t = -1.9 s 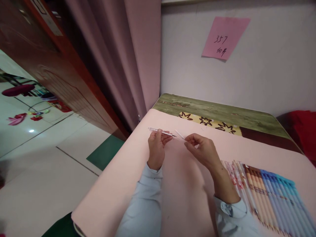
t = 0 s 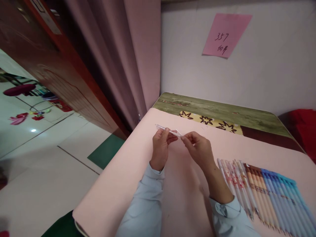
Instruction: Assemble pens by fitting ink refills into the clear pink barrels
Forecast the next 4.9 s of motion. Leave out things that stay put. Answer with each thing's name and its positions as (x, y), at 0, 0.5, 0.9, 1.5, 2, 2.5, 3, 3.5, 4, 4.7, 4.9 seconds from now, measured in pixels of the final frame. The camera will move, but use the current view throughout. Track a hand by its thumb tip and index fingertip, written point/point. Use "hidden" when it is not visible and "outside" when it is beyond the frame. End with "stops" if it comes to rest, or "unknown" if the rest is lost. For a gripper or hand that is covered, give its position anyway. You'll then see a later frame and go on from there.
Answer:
clear pink pen barrel: (164, 128) (165, 128) (166, 128) (167, 129) (159, 127) (221, 160) (219, 163) (221, 170) stops
translucent pen front section: (179, 136) (180, 136) (178, 137) (180, 138) (176, 133) (242, 188) hidden hidden hidden hidden hidden
clear pink pen barrel: hidden hidden hidden hidden hidden (171, 132) (171, 132) (171, 132) (170, 132) (164, 129) (163, 130)
left hand: (170, 128)/(171, 131) (171, 128)/(172, 131) (172, 129)/(174, 132) (173, 129)/(175, 132) (165, 126)/(166, 129) (242, 163)/(228, 145) (249, 178)/(245, 170) (163, 133)/(160, 131) (169, 134)/(170, 134) (163, 128)/(164, 130) (164, 128)/(165, 132)
right hand: (182, 137)/(184, 142) (182, 136)/(182, 144) (179, 138)/(182, 141) (182, 136)/(182, 146) (180, 135)/(178, 139) (163, 146)/(167, 150) (166, 147)/(167, 150) (187, 137)/(185, 138) (189, 139)/(189, 142) (198, 132)/(195, 131) (197, 132)/(194, 131)

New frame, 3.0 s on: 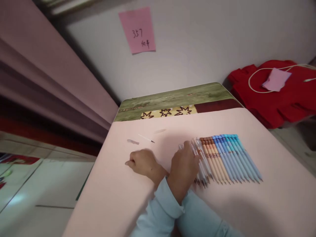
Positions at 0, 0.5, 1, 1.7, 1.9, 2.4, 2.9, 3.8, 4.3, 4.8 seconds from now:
clear pink pen barrel: (182, 151) (184, 157) stops
clear pink pen barrel: (133, 142) (133, 142) (129, 145) (118, 146) (117, 148) (119, 148) (118, 147) (112, 150) (114, 150) (120, 148)
white ink refill: (147, 138) (142, 141) (144, 139) (137, 140) (135, 141) (132, 144) (123, 144) (123, 148) (124, 148) hidden
translucent pen front section: (160, 131) (160, 131) (160, 131) hidden hidden hidden (158, 134) (143, 143) (143, 143) (142, 145)
left hand: (198, 157)/(195, 151) (117, 151)/(115, 150) (129, 147)/(130, 147) (115, 146)/(119, 147) (115, 147)/(120, 148) (116, 147)/(123, 148) (114, 148)/(116, 146) (107, 150)/(116, 150) (109, 149)/(118, 149) (117, 147)/(125, 146)
right hand: (126, 163)/(132, 164) (146, 142)/(146, 143) (151, 142)/(152, 144) (146, 136)/(147, 135) (144, 137)/(146, 136) (140, 140)/(142, 140) (158, 136)/(157, 129) (139, 146)/(141, 144) (139, 147)/(140, 144) (135, 149)/(137, 146)

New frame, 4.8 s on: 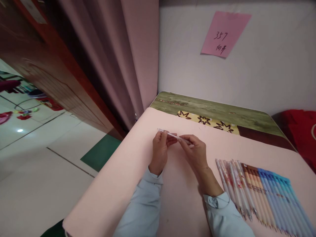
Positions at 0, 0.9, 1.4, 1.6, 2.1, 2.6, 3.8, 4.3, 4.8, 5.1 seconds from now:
clear pink pen barrel: (165, 132) (162, 133) (162, 132) (162, 132) (164, 132) (164, 133) (192, 208) (190, 206) (193, 191) (214, 173)
translucent pen front section: (183, 140) (179, 139) (178, 140) (178, 140) (177, 141) (176, 143) outside (201, 232) (205, 219) (221, 198)
left hand: (167, 131)/(170, 134) (164, 130)/(166, 134) (164, 130)/(166, 134) (165, 130)/(167, 134) (167, 130)/(168, 134) (168, 131)/(168, 135) (194, 202)/(189, 200) (194, 204)/(186, 179) (198, 191)/(187, 175) (220, 169)/(211, 161)
right hand: (180, 140)/(180, 139) (179, 140)/(180, 140) (177, 141)/(180, 142) (178, 140)/(178, 143) (176, 142)/(179, 143) (174, 143)/(177, 150) unknown

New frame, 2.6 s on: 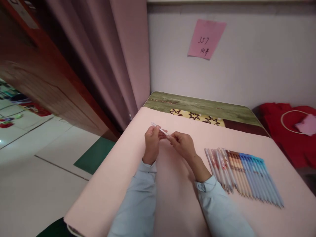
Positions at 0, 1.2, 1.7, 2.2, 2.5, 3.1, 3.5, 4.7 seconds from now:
clear pink pen barrel: (158, 128) (184, 189) (183, 189) (185, 176) (203, 160) (203, 155) hidden hidden
translucent pen front section: (169, 136) (193, 212) (193, 209) (196, 197) (210, 180) hidden hidden hidden
bunch of pink patterned pens: (221, 169) (221, 169) (221, 169) (221, 169) (221, 169) (215, 165) (192, 181) (191, 196)
left hand: (161, 126)/(162, 130) (185, 182)/(182, 183) (186, 185)/(179, 167) (189, 174)/(180, 163) (207, 156)/(200, 150) (214, 161)/(202, 149) (195, 196)/(186, 187) (185, 195)/(183, 177)

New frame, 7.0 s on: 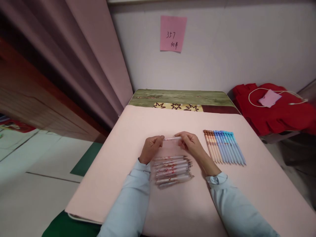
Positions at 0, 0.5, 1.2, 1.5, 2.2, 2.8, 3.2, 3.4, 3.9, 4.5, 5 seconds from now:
pink patterned pen: hidden hidden hidden hidden hidden hidden hidden hidden (173, 147) (172, 141) (172, 140)
left hand: (163, 137)/(161, 147) (164, 138)/(163, 139) (162, 136)/(161, 143) (162, 136)/(162, 141) (164, 139)/(164, 139) (162, 138)/(162, 138) (161, 138)/(162, 135) (158, 137)/(158, 134) (166, 142)/(167, 140) stops
right hand: (180, 135)/(177, 138) (176, 140)/(177, 136) (178, 137)/(176, 140) (177, 140)/(177, 137) (178, 138)/(178, 138) (178, 139)/(177, 135) (178, 138)/(177, 133) (176, 149)/(178, 149) (183, 147)/(184, 149) (178, 142)/(178, 144) (178, 143)/(178, 136)

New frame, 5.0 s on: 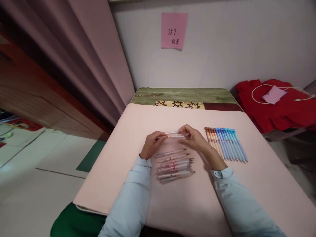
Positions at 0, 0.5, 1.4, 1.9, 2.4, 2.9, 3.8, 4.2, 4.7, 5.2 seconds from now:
pink patterned pen: (171, 153) (171, 153) (171, 153) (171, 153) (172, 139) (172, 138) (173, 138) (172, 141) stops
left hand: (166, 137)/(168, 137) (166, 137)/(167, 136) (165, 138)/(164, 131) (163, 135)/(163, 132) (165, 135)/(167, 135) (168, 138)/(168, 136) (166, 139)/(167, 140) (164, 142)/(165, 143) stops
right hand: (179, 140)/(179, 133) (181, 135)/(182, 141) (182, 136)/(182, 129) (183, 133)/(182, 129) (181, 142)/(179, 142) (180, 138)/(180, 143) (181, 142)/(182, 138) (182, 143)/(182, 140) (183, 140)/(181, 141) (185, 140)/(183, 137)

